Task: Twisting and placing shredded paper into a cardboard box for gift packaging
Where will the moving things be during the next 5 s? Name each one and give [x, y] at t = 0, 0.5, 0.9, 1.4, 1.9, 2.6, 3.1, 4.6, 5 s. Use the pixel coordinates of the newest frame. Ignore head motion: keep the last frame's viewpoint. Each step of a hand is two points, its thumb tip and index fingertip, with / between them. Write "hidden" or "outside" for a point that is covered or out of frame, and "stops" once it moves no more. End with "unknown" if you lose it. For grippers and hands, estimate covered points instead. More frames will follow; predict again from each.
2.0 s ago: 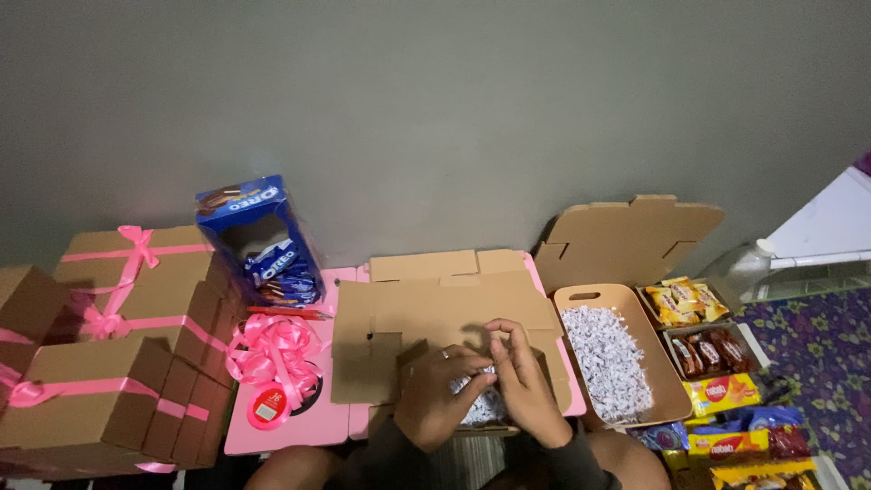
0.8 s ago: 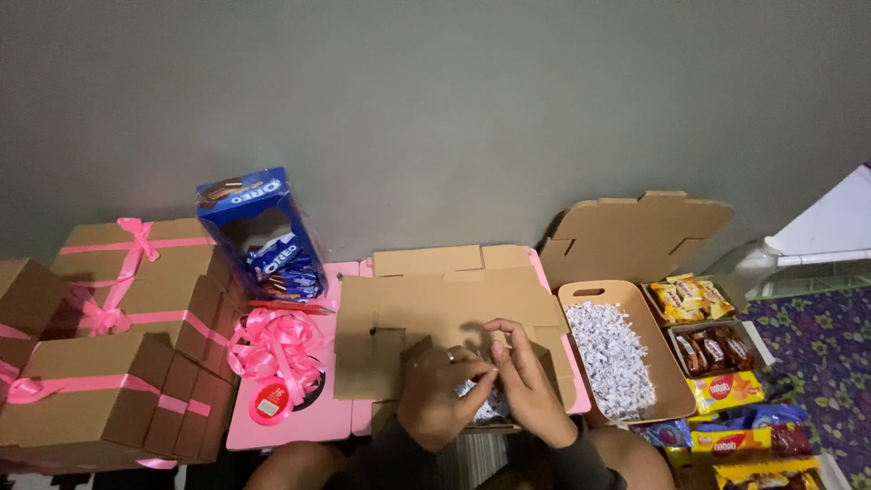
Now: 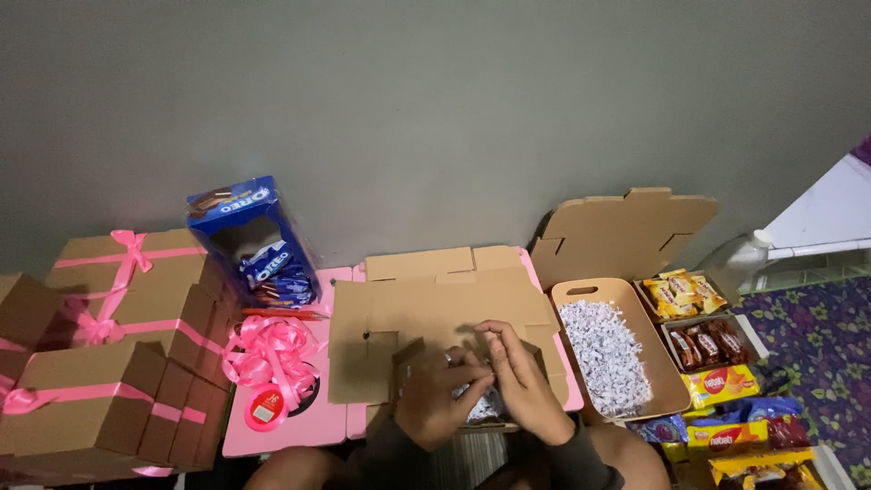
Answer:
small white paper strips: [487, 372] [477, 367] [468, 358] [461, 361] [482, 369] [461, 356] [463, 358] hidden [473, 359]
left hand: [490, 374]/[486, 382] [474, 379]/[468, 387] [475, 387]/[471, 357] [457, 364]/[433, 387] [489, 379]/[489, 364] [458, 358]/[453, 367] [472, 360]/[471, 365] [474, 372]/[470, 382] [472, 362]/[476, 373]
right hand: [493, 340]/[473, 333] [478, 350]/[471, 337] [489, 344]/[478, 335] [484, 348]/[476, 336] [488, 342]/[468, 337] [475, 355]/[461, 348] [472, 358]/[469, 362] [475, 348]/[456, 341] [476, 354]/[464, 345]

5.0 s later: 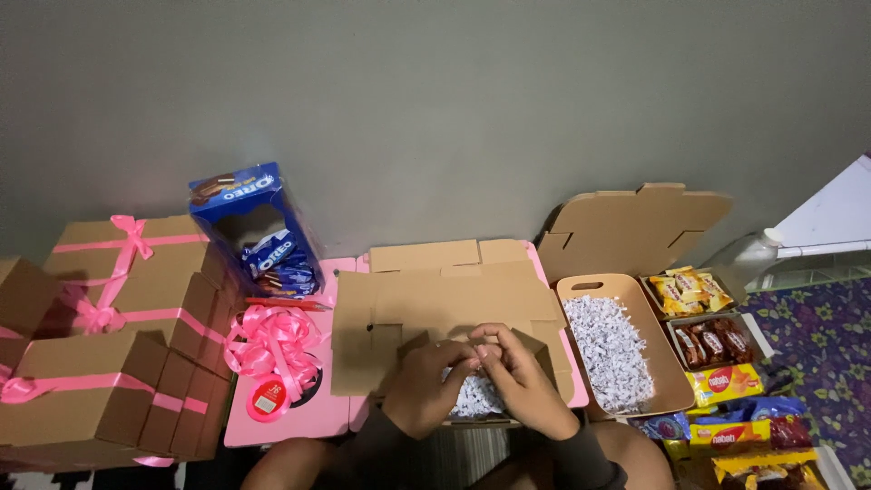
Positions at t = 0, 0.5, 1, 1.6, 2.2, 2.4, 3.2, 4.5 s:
small white paper strips: [479, 354] [473, 356] [468, 363] [462, 367] [468, 356] [472, 358] hidden hidden
left hand: [478, 357]/[481, 369] [472, 359]/[472, 363] [459, 369]/[456, 376] [456, 374]/[459, 372] [460, 361]/[462, 378] [445, 360]/[448, 371] [490, 365]/[493, 379] [491, 387]/[484, 391]
right hand: [482, 349]/[469, 340] [476, 357]/[471, 361] [477, 365]/[471, 372] [471, 368]/[462, 370] [474, 368]/[463, 367] [475, 376]/[466, 372] [492, 344]/[468, 331] [500, 346]/[460, 327]

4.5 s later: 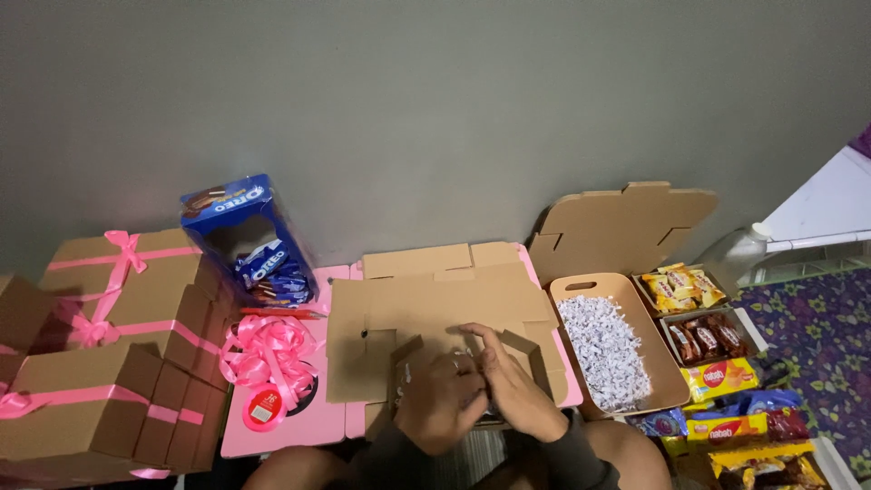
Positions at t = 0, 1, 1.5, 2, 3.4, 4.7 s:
left hand: [484, 389]/[478, 394] [459, 363]/[468, 347] [470, 383]/[485, 379] [481, 379]/[451, 382] [462, 370]/[472, 340] [455, 365]/[471, 354]
right hand: [489, 348]/[452, 331] [486, 342]/[464, 334] [517, 340]/[465, 322] [505, 342]/[466, 333] [471, 364]/[471, 347] [477, 356]/[461, 359]

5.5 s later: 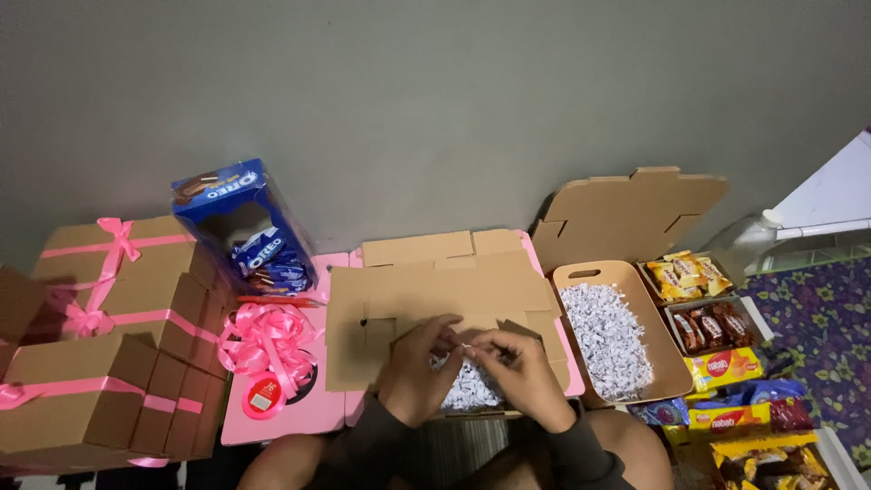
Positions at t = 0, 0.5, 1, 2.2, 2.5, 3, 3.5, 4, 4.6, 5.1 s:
left hand: [464, 347]/[463, 321] [467, 358]/[469, 360] [458, 351]/[468, 332] [464, 361]/[472, 345] [469, 350]/[469, 356] [462, 348]/[455, 367] [468, 351]/[468, 354] [464, 354]/[464, 357] [461, 353]/[463, 357] [458, 348]/[456, 362]
right hand: [467, 353]/[462, 354] [472, 348]/[473, 346] [474, 345]/[469, 337] [482, 346]/[474, 332] [470, 350]/[464, 351] [466, 351]/[465, 354] [468, 351]/[465, 352] [464, 353]/[464, 354] [464, 355]/[462, 356] [463, 354]/[463, 361]

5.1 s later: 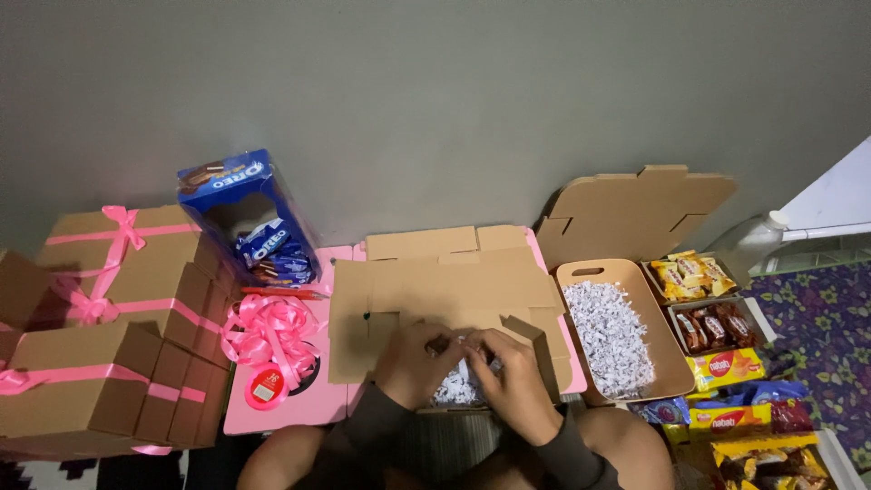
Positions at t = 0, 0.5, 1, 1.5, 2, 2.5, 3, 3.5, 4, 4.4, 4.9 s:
left hand: [461, 343]/[459, 357] [462, 341]/[464, 350] [458, 339]/[461, 348] [461, 339]/[454, 357] [462, 337]/[465, 352] [464, 338]/[462, 354] [460, 338]/[466, 344] [461, 337]/[465, 348] [464, 336]/[466, 340] [460, 335]/[463, 350] [463, 332]/[463, 349]

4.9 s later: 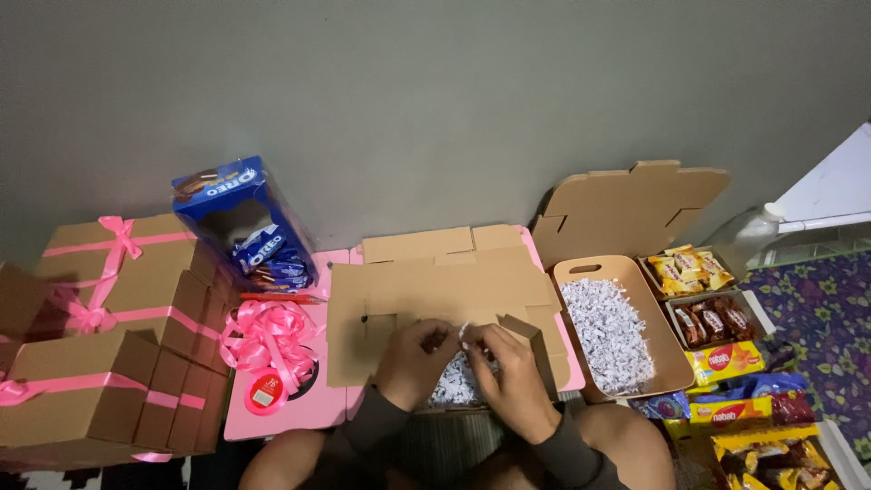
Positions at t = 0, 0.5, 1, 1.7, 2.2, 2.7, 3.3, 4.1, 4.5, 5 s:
pile of white shredded paper: [453, 382] [453, 382] [460, 377] [459, 380] [462, 377] [485, 377] [496, 370] [495, 369] [502, 367] [481, 366]
left hand: [460, 332]/[460, 350] [437, 354]/[430, 362] [438, 376]/[442, 365] [445, 382]/[453, 379] [453, 374]/[454, 359] [453, 378]/[447, 367] [475, 362]/[466, 336] [463, 386]/[452, 371] [496, 380]/[464, 350] [528, 390]/[496, 346]
right hand: [470, 347]/[463, 344] [473, 356]/[475, 362] [475, 357]/[465, 366] [469, 374]/[463, 377] [460, 355]/[464, 365] [611, 339]/[625, 333] [584, 354]/[586, 354] [581, 338]/[604, 317] stops

